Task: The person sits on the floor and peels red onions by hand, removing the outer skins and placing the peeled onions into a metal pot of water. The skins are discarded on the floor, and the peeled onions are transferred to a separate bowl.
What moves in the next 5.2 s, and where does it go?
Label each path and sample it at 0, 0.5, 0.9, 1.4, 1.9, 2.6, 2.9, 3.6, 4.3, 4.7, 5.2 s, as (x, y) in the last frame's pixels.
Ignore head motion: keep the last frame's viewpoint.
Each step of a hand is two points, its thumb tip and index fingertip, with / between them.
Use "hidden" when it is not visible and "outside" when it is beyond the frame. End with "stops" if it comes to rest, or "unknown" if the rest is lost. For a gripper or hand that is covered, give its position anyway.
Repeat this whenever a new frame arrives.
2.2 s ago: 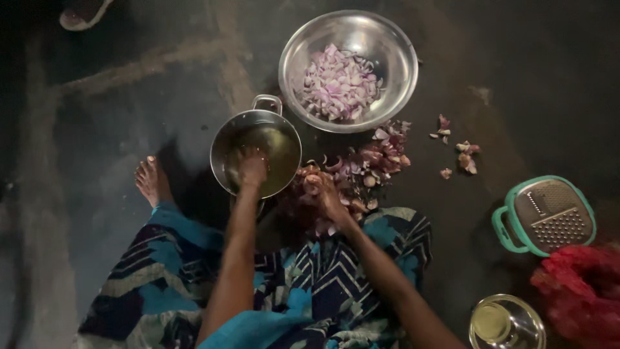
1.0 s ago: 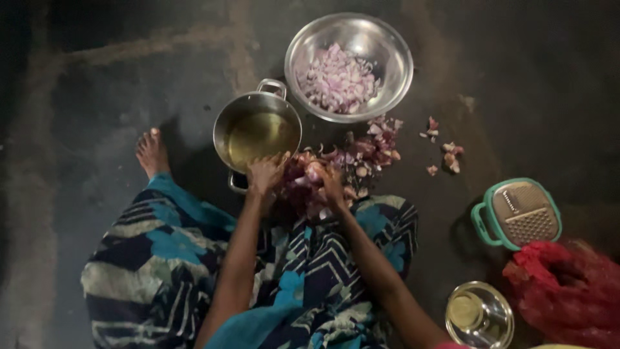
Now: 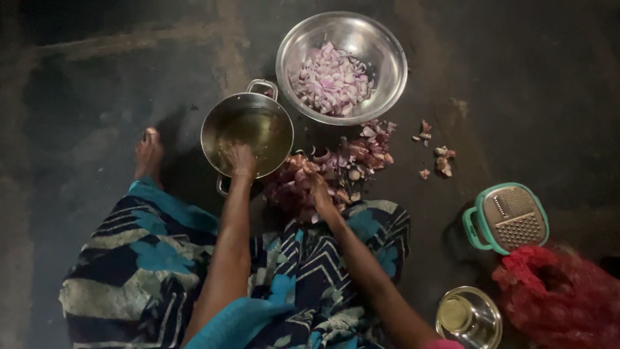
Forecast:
peeled red onion: (308, 178) (311, 177) (312, 174) (315, 173) (319, 173) (319, 176) (317, 176) (318, 176) (321, 173) stops
left hand: (257, 151)/(249, 143) (274, 160)/(264, 153) (277, 160)/(273, 156) (278, 163)/(277, 159) (281, 164)/(277, 163) (281, 164)/(275, 164) (281, 163)/(274, 163) (276, 150)/(268, 142) (266, 142)/(268, 138) (267, 146)/(268, 141) (273, 150)/(268, 143)
right hand: (312, 168)/(303, 164) (311, 167)/(304, 166) (305, 177)/(306, 165) (318, 164)/(312, 159) (321, 167)/(315, 161) (322, 168)/(315, 164) (321, 168)/(314, 164) (322, 169)/(314, 164) (324, 167)/(316, 162) (324, 164)/(318, 166) (328, 163)/(319, 158)

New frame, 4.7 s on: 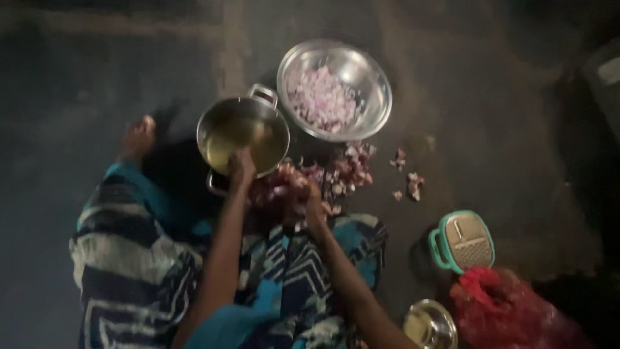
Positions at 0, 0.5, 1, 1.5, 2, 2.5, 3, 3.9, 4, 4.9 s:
peeled red onion: (302, 186) (303, 187) (301, 184) (301, 185) (298, 189) (331, 161) (327, 156) (331, 156) (332, 151) (324, 157)
left hand: (248, 152)/(250, 148) (253, 158)/(248, 151) (256, 150)/(250, 153) (250, 158)/(248, 153) (264, 161)/(257, 164) (290, 168)/(283, 154) (320, 160)/(315, 152) (314, 181)/(310, 176) (308, 195)/(305, 188) (323, 165)/(320, 144)
right hand: (305, 177)/(299, 178) (309, 177)/(300, 171) (305, 175)/(298, 169) (304, 179)/(299, 173) (300, 190)/(297, 177) (329, 167)/(339, 151) (330, 163)/(335, 147) (327, 157)/(333, 146) (336, 158)/(342, 146) (329, 167)/(333, 154)

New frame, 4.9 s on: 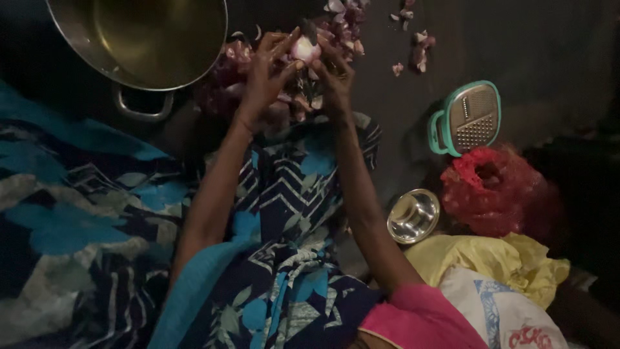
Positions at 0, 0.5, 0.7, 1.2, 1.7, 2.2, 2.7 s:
peeled red onion: (306, 49) (294, 55) (296, 56) (298, 75) (306, 68) stops
left hand: (304, 67)/(298, 30) (287, 49)/(283, 42) (290, 62)/(283, 50) (299, 74)/(296, 65) (303, 71)/(298, 58) (303, 69)/(296, 54) (297, 71)/(296, 58)
right hand: (314, 65)/(320, 40) (307, 52)/(310, 50) (306, 60)/(308, 53) (312, 67)/(313, 57) stops

